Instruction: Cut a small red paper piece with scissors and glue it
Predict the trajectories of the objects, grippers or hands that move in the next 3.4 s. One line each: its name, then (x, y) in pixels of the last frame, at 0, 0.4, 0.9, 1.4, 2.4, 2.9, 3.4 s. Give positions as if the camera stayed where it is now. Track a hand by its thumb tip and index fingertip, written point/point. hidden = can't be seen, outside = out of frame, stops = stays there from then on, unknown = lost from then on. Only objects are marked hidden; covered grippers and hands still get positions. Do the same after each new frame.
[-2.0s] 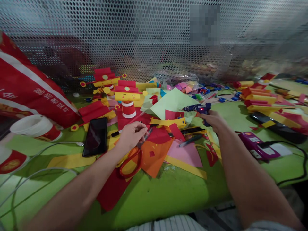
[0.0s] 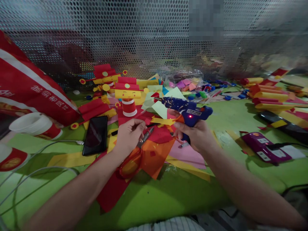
blue hot glue gun: (187, 110) (179, 121) (176, 122) (176, 122) (176, 123) (202, 99) (202, 113)
tiny red paper cutout: (145, 124) (142, 121) stops
left hand: (145, 125)/(146, 128) (140, 121)/(141, 124) (141, 121)/(143, 125) (141, 122)/(142, 124) (141, 121)/(142, 124) (140, 119)/(140, 122) (141, 120)/(136, 124)
right hand: (173, 124)/(171, 122) (169, 132)/(173, 132) (165, 133)/(169, 133) (166, 133)/(171, 133) (166, 133)/(173, 133) (190, 106)/(193, 111) unknown

